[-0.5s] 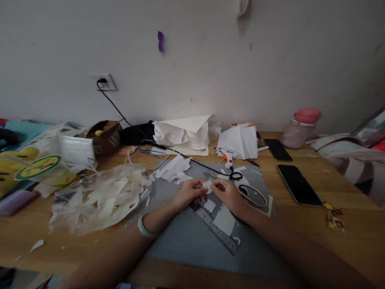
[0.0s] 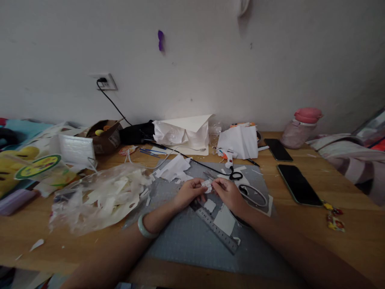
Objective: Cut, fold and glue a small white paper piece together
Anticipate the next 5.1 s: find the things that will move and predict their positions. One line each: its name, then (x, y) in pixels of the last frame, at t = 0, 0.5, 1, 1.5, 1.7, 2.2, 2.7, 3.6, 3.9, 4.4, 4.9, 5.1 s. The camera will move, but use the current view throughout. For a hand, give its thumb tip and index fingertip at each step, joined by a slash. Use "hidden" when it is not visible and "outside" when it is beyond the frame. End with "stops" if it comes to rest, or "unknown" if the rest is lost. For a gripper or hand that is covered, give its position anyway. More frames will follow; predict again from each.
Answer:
left hand: (211, 188)/(208, 189) (209, 187)/(207, 187) (209, 188)/(208, 186) (209, 186)/(207, 187) (209, 187)/(207, 187) (208, 186)/(207, 186) (208, 186)/(207, 186) (208, 183)/(207, 186) (204, 178)/(204, 184) (208, 184)/(205, 185) (210, 186)/(206, 187) (211, 187)/(206, 187)

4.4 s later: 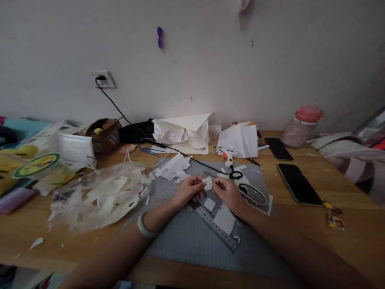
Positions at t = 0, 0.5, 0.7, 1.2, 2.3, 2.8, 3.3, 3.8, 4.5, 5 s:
left hand: (208, 184)/(205, 184) (210, 185)/(206, 186) (211, 186)/(206, 186) (209, 186)/(206, 184) (208, 186)/(206, 182) (207, 184)/(205, 182) (207, 184)/(205, 182) (207, 183)/(204, 182) (213, 189)/(210, 199) (214, 187)/(210, 201)
right hand: (212, 184)/(213, 188) (211, 185)/(213, 183) (211, 185)/(213, 183) (210, 185)/(210, 182) (211, 187)/(210, 183) (210, 188)/(208, 180) (210, 188)/(207, 181) (210, 186)/(213, 190) stops

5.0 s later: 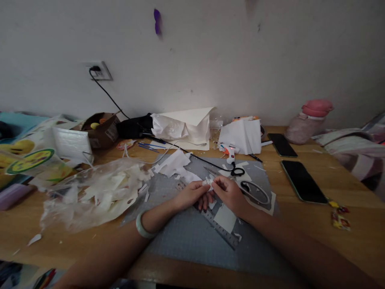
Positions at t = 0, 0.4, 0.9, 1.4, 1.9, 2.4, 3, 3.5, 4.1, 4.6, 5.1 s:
small folded white paper piece: (209, 184) (209, 184) (208, 182) (208, 181) (208, 181) (208, 181) (208, 181) (207, 181) (204, 177) stops
white hot glue gun with orange trigger: (229, 152) (229, 152) (229, 152) (229, 152) (229, 152) (229, 152) (229, 152) (229, 152) (229, 152) (229, 152) (237, 141)
left hand: (215, 185)/(211, 199) (214, 185)/(211, 198) (213, 183)/(210, 194) (211, 181)/(210, 191) (212, 182)/(208, 196) (212, 183)/(208, 196) (208, 181)/(204, 182) (208, 183)/(204, 185) (204, 178)/(200, 181) stops
right hand: (211, 184)/(212, 188) (211, 184)/(212, 187) (212, 182)/(212, 187) (212, 182)/(213, 187) (211, 185)/(212, 188) (211, 185)/(212, 188) (212, 184)/(213, 188) (211, 185)/(212, 188) (210, 184)/(211, 188) (235, 156)/(237, 162) (233, 149)/(233, 153)

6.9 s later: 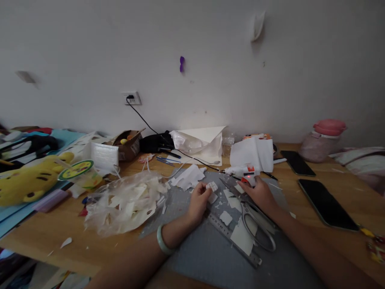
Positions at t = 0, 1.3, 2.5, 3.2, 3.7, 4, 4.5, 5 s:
small folded white paper piece: (212, 187) (214, 184) (214, 183) (214, 183) (214, 184) (221, 190) (218, 186) (217, 187)
white hot glue gun with orange trigger: (242, 172) (238, 176) (236, 178) (236, 178) (240, 174) (249, 168) stops
left hand: (212, 189)/(209, 191) (215, 185)/(215, 185) (214, 185)/(215, 185) (213, 186)/(214, 185) (215, 186)/(214, 187) (223, 199)/(224, 198) (219, 192)/(220, 189) (220, 190)/(214, 186)

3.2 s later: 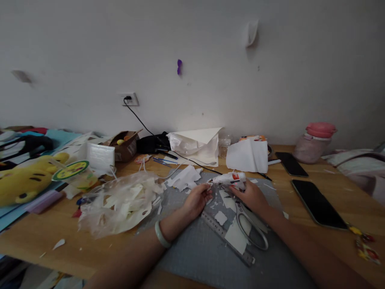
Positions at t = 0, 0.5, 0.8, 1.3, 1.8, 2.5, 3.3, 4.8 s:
small folded white paper piece: (209, 183) (210, 184) (216, 189) (214, 186) (212, 187) stops
white hot glue gun with orange trigger: (230, 178) (235, 174) (243, 168) stops
left hand: (209, 186)/(209, 185) (210, 185)/(209, 186) (218, 198)/(219, 197) (214, 191)/(215, 189) (215, 190)/(209, 186) stops
right hand: (231, 186)/(234, 180) (233, 184)/(236, 179) (238, 178)/(242, 179) stops

